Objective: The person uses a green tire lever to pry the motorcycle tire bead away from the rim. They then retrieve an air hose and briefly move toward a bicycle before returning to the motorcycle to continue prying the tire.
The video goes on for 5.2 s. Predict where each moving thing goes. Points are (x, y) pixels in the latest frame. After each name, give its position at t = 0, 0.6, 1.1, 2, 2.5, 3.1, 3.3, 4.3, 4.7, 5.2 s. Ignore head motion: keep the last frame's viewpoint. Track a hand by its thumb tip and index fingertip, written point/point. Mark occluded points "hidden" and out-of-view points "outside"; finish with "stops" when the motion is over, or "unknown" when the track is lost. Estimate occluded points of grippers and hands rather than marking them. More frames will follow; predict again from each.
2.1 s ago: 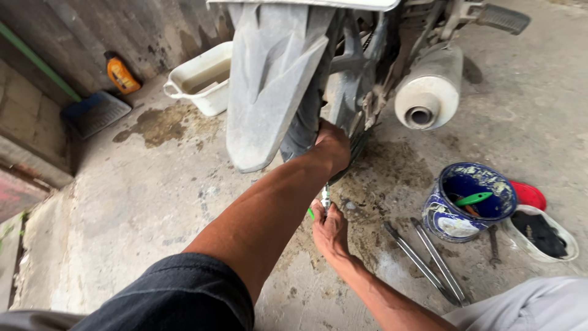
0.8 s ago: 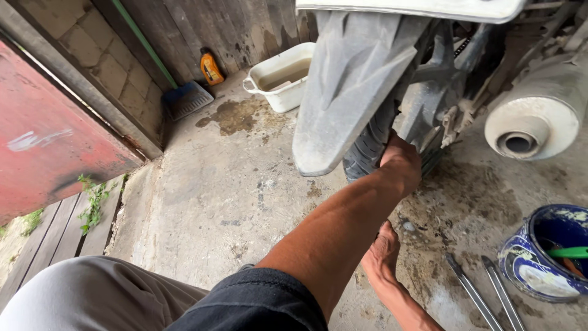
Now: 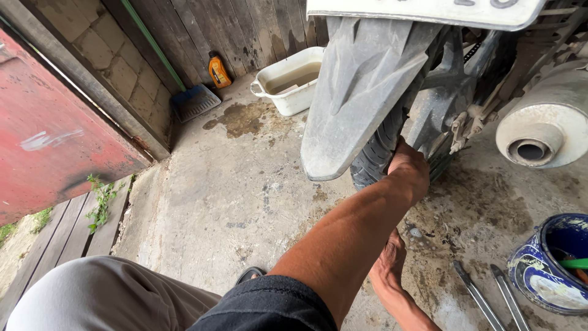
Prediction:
metal air chuck with green hose: hidden hidden hidden hidden hidden hidden hidden (430, 212) (422, 202) (394, 210)
left hand: (401, 188)/(407, 177) (404, 189)/(414, 189) (400, 189)/(408, 177) (406, 186)/(410, 173) (404, 188)/(409, 173) (409, 181)/(410, 171) (407, 184)/(408, 172) (409, 185)/(407, 173) (405, 228)/(408, 210) (361, 181)/(345, 165)
right hand: (373, 234)/(369, 231) (372, 228)/(373, 230) (375, 229)/(373, 232) (374, 231)/(378, 231) (376, 227)/(373, 235) (382, 225)/(371, 233) (381, 225)/(372, 232) (415, 228)/(400, 242) (405, 238)/(400, 245) (393, 237)/(394, 244)

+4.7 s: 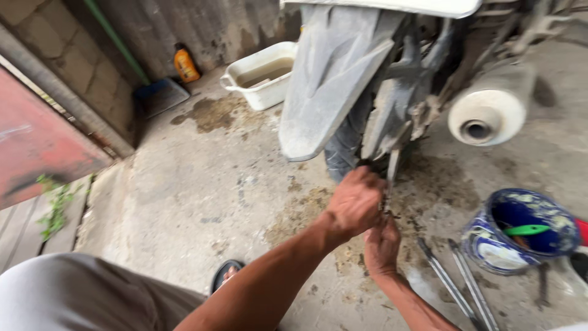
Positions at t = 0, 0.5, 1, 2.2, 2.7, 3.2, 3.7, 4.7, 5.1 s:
metal air chuck with green hose: (390, 184) (365, 193) (352, 195) (346, 187) (342, 190) (351, 184) (347, 186) (355, 178) (342, 186)
left hand: (375, 207)/(378, 192) (334, 167)/(319, 152) (332, 167)/(321, 158) (327, 163)/(325, 155) (331, 159)/(325, 166) (328, 154)/(327, 153) (334, 158)/(325, 156) (319, 151)/(327, 159) (311, 146)/(325, 156)
right hand: (376, 217)/(371, 225) (365, 217)/(366, 224) (356, 212)/(360, 217) (349, 204)/(353, 208) (347, 210)/(351, 212) (353, 201)/(357, 206) (351, 201)/(352, 198) (356, 198)/(359, 210) (355, 199)/(360, 206)

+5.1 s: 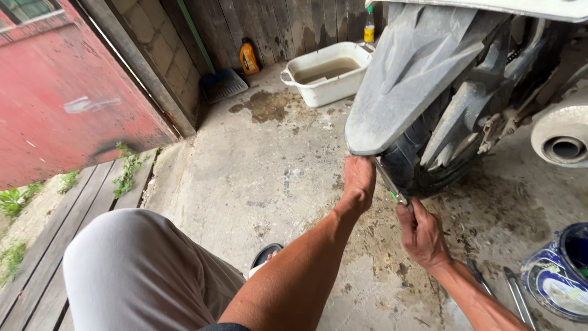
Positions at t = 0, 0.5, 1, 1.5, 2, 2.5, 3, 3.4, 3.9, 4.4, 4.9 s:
metal air chuck with green hose: (394, 188) (428, 184) (430, 172) (427, 164) (395, 200) (430, 185) (449, 174) (423, 194) (419, 191) stops
motorcycle rear wheel with black tire: (413, 147) (415, 151) (420, 136) (417, 137) (413, 143) (414, 142) (410, 146) stops
left hand: (368, 144)/(380, 156) (398, 139)/(376, 128) (397, 147)/(381, 135) (398, 146)/(382, 134) (365, 134)/(373, 126) (364, 123)/(368, 116) (372, 145)/(381, 130) (379, 131)/(375, 131) (383, 129)/(374, 128) (387, 113)/(375, 109) (426, 133)/(414, 125)
right hand: (407, 202)/(410, 211) (425, 202)/(421, 207) (393, 176)/(422, 163) (394, 166)/(409, 166) (392, 202)/(392, 212) (414, 187)/(415, 213) (440, 183)/(420, 196) (412, 198)/(396, 215) (409, 201)/(398, 217) (409, 209)/(402, 215) (408, 207)/(400, 215)

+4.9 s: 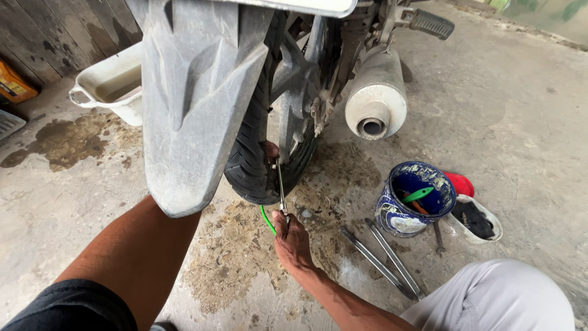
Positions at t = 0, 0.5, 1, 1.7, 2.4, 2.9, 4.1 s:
left hand: (268, 130)/(254, 124) (267, 134)/(254, 128) (266, 135)/(254, 131) (246, 123)/(234, 121) (238, 121)/(228, 120) (239, 121)/(230, 122) (240, 120)/(233, 123)
right hand: (278, 214)/(275, 224) (279, 213)/(277, 227) (281, 214)/(279, 228) (277, 221)/(282, 233) (274, 219)/(276, 228) (277, 224)/(282, 217) (274, 219)/(275, 236)

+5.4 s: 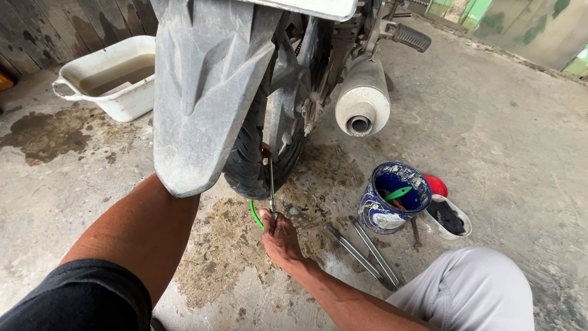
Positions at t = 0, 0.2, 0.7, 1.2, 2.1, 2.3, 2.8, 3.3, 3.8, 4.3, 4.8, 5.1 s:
metal air chuck with green hose: (272, 196) (272, 196) (273, 197) (273, 197) (271, 197) (271, 197) (269, 191) (267, 211) (199, 209) (209, 195) (209, 207) (218, 212)
left hand: (228, 129)/(224, 133) (226, 129)/(223, 133) (223, 132)/(221, 137) (218, 135)/(217, 140) (199, 169)/(204, 173) (218, 200)/(225, 204) (270, 204)/(269, 210) (285, 217)/(282, 218) (205, 186)/(229, 194) (235, 164)/(214, 161) (237, 171)/(227, 180) (239, 176)/(217, 165)
right hand: (265, 213)/(263, 226) (263, 214)/(263, 228) (265, 214)/(263, 226) (265, 214)/(265, 226) (263, 214)/(264, 222) (262, 212)/(263, 226) (275, 211)/(267, 221) (266, 228)/(258, 230) (280, 217)/(276, 200) (328, 203)/(322, 201) (392, 197)/(398, 196) (388, 191)/(400, 189)

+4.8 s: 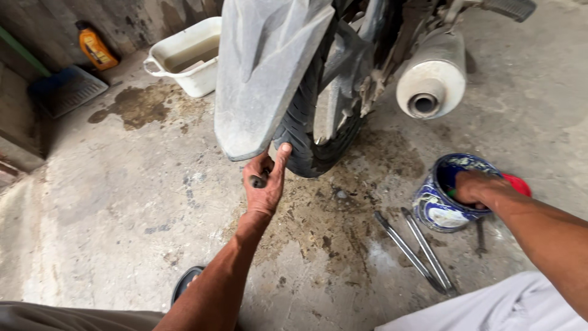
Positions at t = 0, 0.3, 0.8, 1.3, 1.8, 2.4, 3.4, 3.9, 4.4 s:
metal air chuck with green hose: (260, 178) (267, 183) (268, 177) (259, 161) (248, 167) (237, 172) (230, 174) (192, 136) (134, 64)
green-handled brush: (452, 192) (454, 188) (455, 175) (354, 132) (365, 167) (469, 179) (459, 187) hidden hidden
left hand: (288, 146)/(279, 155) (289, 151)/(270, 139) (290, 143)/(282, 156) (288, 127)/(261, 122) (283, 128)/(254, 120) (252, 146)/(262, 158) (246, 143)/(255, 153) (202, 111)/(225, 117) (157, 38)/(174, 43)
right hand: (455, 193)/(463, 193) (451, 186)/(467, 185) (450, 170)/(460, 183) (364, 135)/(359, 143) (370, 157)/(366, 162) (458, 174)/(468, 182) (455, 175)/(476, 163) (464, 157)/(489, 170) (551, 167)/(569, 177)

